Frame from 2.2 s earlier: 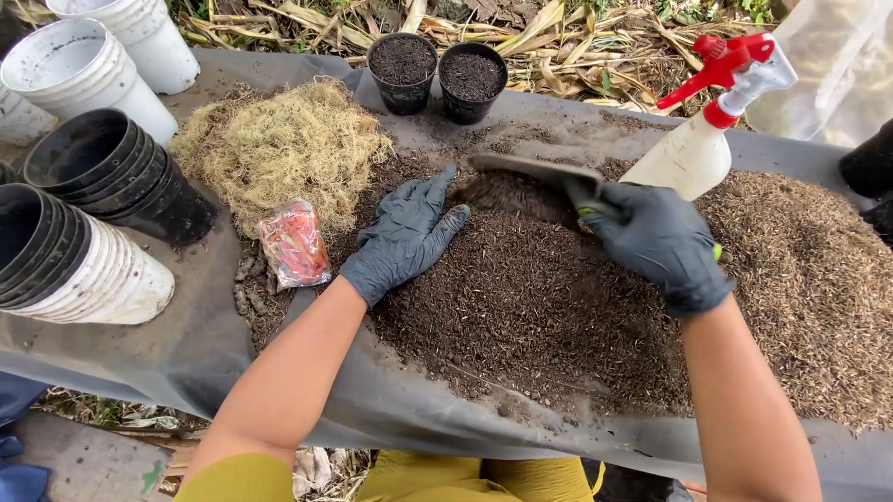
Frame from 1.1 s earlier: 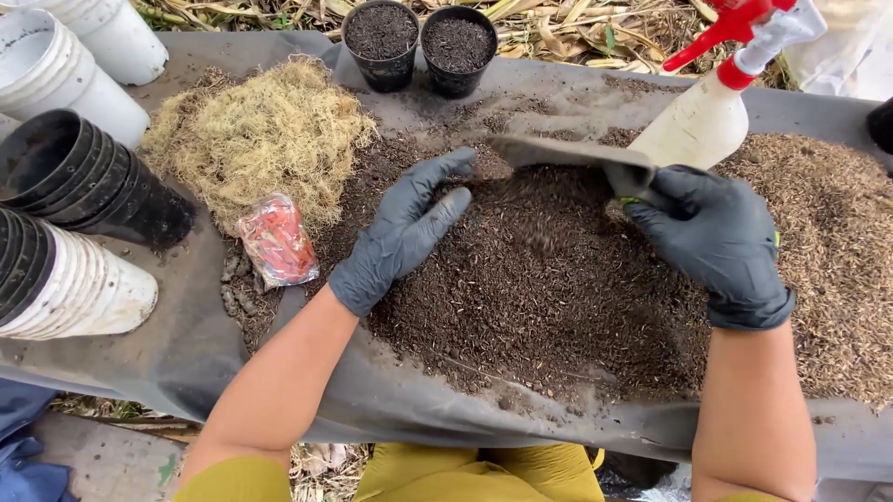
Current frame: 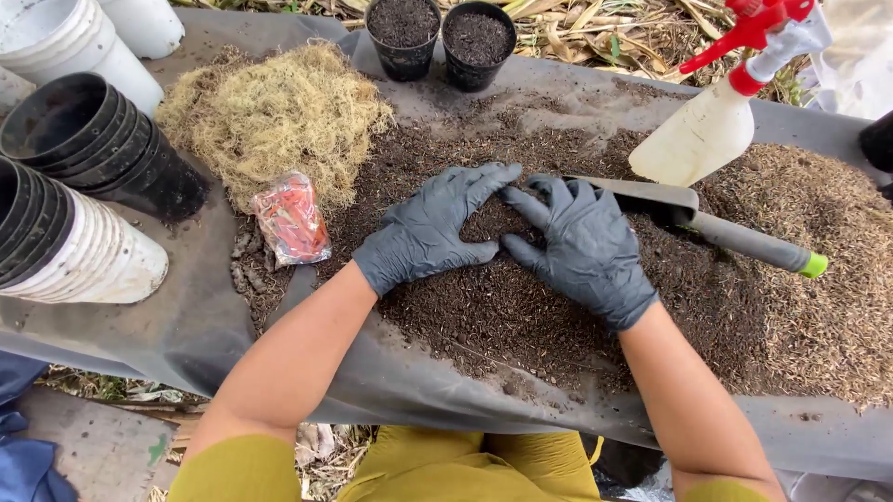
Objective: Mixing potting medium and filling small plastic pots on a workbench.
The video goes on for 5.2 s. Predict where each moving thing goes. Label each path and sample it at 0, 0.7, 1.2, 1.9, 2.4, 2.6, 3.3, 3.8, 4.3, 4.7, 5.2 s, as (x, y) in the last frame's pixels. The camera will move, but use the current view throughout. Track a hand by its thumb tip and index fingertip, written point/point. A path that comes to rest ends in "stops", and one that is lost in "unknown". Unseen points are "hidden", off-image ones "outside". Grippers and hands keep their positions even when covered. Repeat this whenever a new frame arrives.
left hand: (507, 251)/(521, 166) (485, 198)/(492, 142) (472, 190)/(479, 147) (474, 178)/(476, 151) (483, 185)/(485, 158) (489, 202)/(498, 160) (484, 217)/(498, 198) (466, 269)/(463, 175) (480, 197)/(479, 138) (477, 183)/(480, 161) (504, 249)/(495, 167)
right hand: (509, 233)/(508, 188) (599, 194)/(605, 171) (514, 267)/(516, 167) (538, 207)/(541, 159) (503, 261)/(491, 227) (554, 215)/(529, 191) (559, 195)/(546, 203) (566, 262)/(541, 226) (487, 333)/(445, 320) (578, 228)/(578, 190) (573, 237)/(608, 193)

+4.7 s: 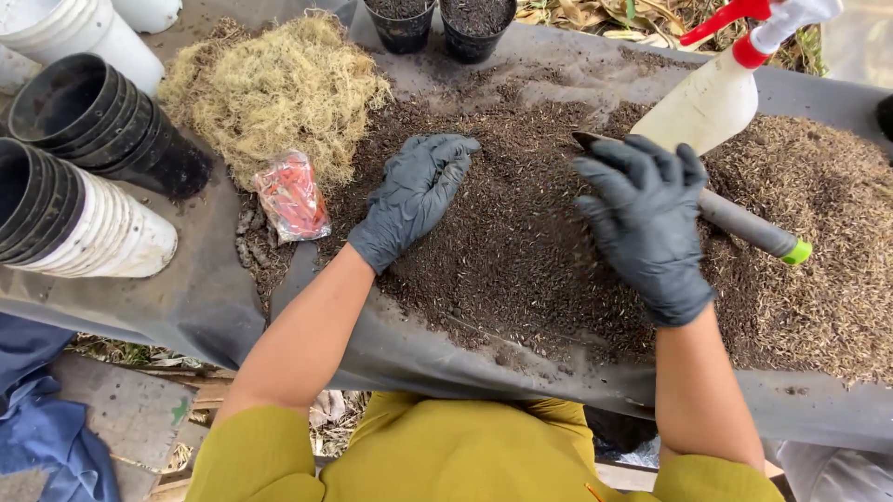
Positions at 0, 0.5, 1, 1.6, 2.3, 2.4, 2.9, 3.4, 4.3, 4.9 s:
grey garden trowel with green-tipped handle: (706, 202) (706, 202) (706, 202) (693, 178) (653, 130) (638, 119) (590, 134) (681, 194) (664, 182) (664, 182)
left hand: (472, 161)/(476, 138) (498, 227)/(491, 144) (500, 178)/(519, 146) (450, 125)/(456, 101) (475, 160)/(471, 119) (467, 157)/(456, 112) (453, 145)/(441, 86) (486, 223)/(499, 175) (479, 199)/(493, 167) (486, 206)/(490, 158)
right hand: (572, 206)/(574, 167) (567, 216)/(605, 170) (572, 178)/(537, 153) (706, 204)/(740, 184) (661, 147)/(679, 139) (655, 130)/(670, 127) (614, 157)/(620, 141) (691, 218)/(701, 187) (591, 199)/(579, 176) (583, 203)/(590, 179)

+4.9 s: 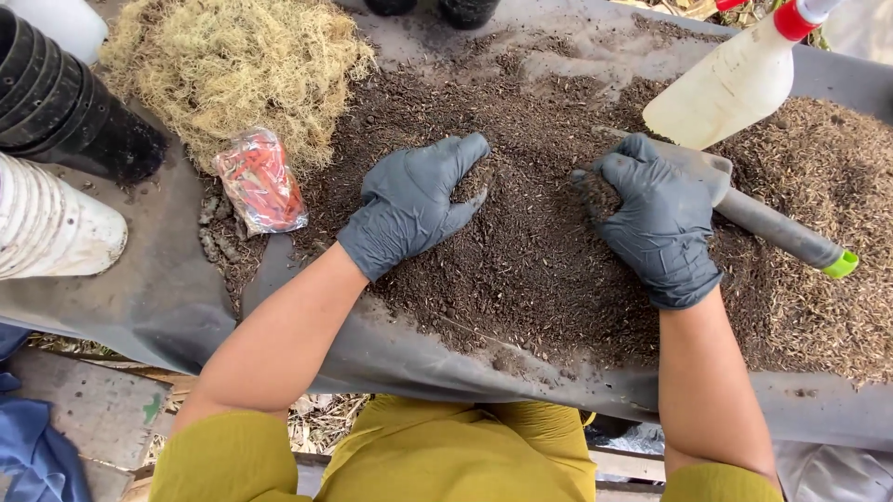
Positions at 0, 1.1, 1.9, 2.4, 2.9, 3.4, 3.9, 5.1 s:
grey garden trowel with green-tipped handle: (717, 187) (717, 187) (717, 187) (746, 176) (738, 146) (730, 141) (747, 143) (618, 72)
left hand: (482, 197)/(488, 143) (468, 176)/(484, 131) (471, 184)/(484, 146) (478, 192)/(491, 139) (476, 195)/(490, 137) (477, 194)/(490, 138) (470, 188)/(490, 139) (438, 108)/(438, 47)
right hand: (592, 196)/(601, 169) (527, 233)/(527, 159) (609, 169)/(625, 129) (720, 225)/(728, 198) (732, 193)/(717, 131) (724, 184)/(699, 143) (705, 169)/(696, 146) (642, 107)/(636, 99)

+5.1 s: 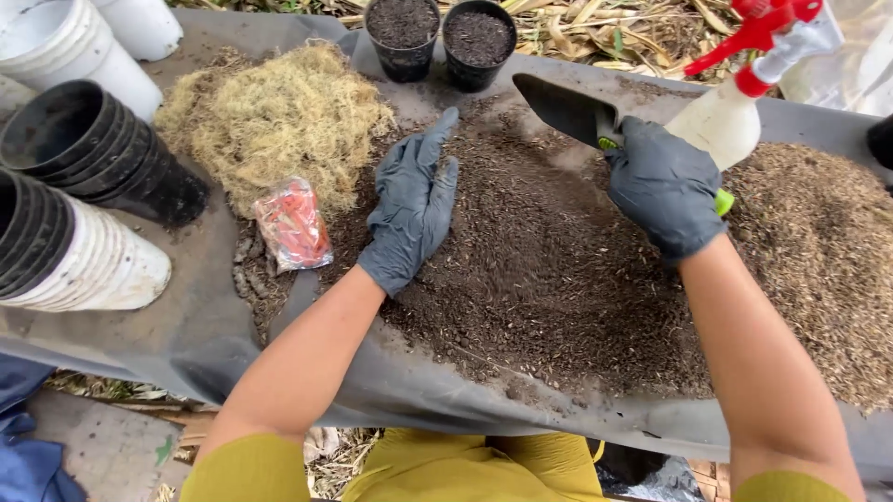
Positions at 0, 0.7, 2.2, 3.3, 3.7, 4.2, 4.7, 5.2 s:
grey garden trowel with green-tipped handle: (603, 128) (627, 213) (678, 208) stops
left hand: (451, 158)/(451, 110) (491, 205)/(492, 139) (485, 218)/(481, 182) (499, 237)/(517, 194) (505, 243)/(510, 193) (502, 211)/(483, 170) (508, 287)/(508, 172) (485, 217)/(497, 181)
right hand: (628, 156)/(622, 149) (663, 239)/(634, 196) (603, 207)/(621, 177) (532, 218)/(537, 201) (541, 228)/(548, 201) (591, 215)/(575, 183) (509, 298)/(516, 186) (557, 212)/(576, 178)

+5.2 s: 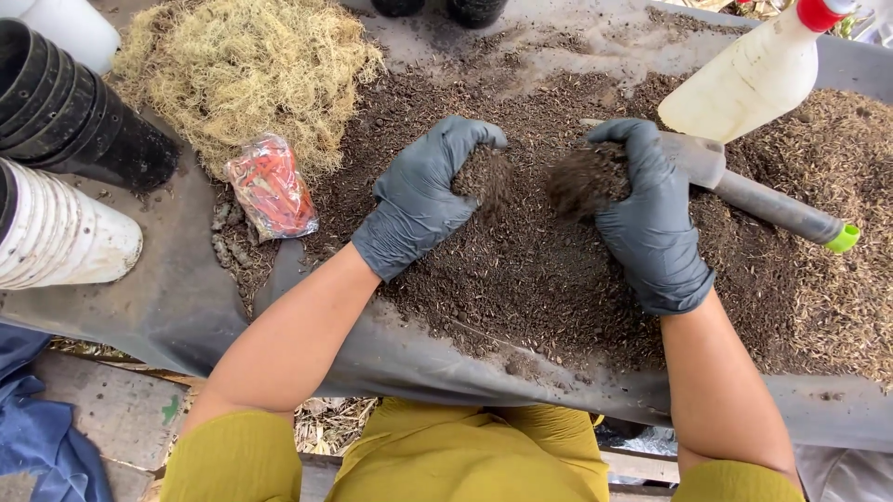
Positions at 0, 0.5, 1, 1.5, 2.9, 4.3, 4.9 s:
left hand: (486, 180)/(500, 139) (516, 169)/(496, 117) (465, 188)/(510, 153) (467, 139)/(483, 138) (446, 124)/(469, 111) (450, 99)/(461, 84) (526, 237)/(532, 117)
right hand: (568, 174)/(593, 134) (561, 203)/(583, 147) (593, 204)/(556, 180) (506, 253)/(484, 207) (571, 186)/(533, 144) (544, 205)/(534, 170) (539, 203)/(547, 158)

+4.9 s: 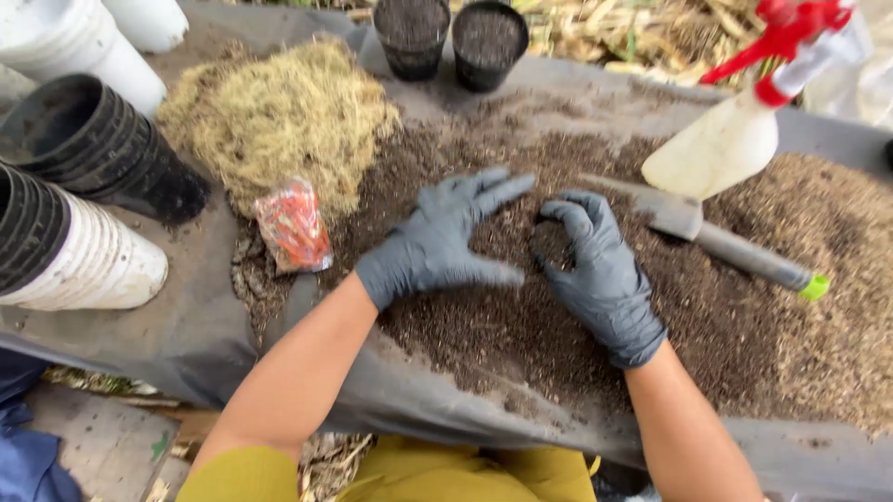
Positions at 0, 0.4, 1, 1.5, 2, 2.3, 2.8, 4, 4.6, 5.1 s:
grey garden trowel with green-tipped handle: (691, 223) (691, 223) (691, 223) (691, 223) (691, 223) (691, 223) (691, 223) (693, 222) (713, 204) (609, 162)
left hand: (525, 276)/(531, 172) (514, 263)/(517, 198) (493, 251)/(507, 211) (480, 228)/(468, 210) (480, 197)/(478, 164) (466, 170)/(451, 153) (479, 196)/(477, 154) (463, 210)/(469, 213) (461, 212)/(469, 213) (463, 200)/(469, 185)
right hand: (536, 247)/(544, 208) (541, 253)/(538, 201) (547, 260)/(540, 219) (539, 236)/(547, 212) (516, 192)/(530, 156) (480, 201)/(481, 177) (572, 207)/(566, 186) (700, 236)/(729, 215) (707, 219)/(742, 232) (597, 175)/(620, 188)

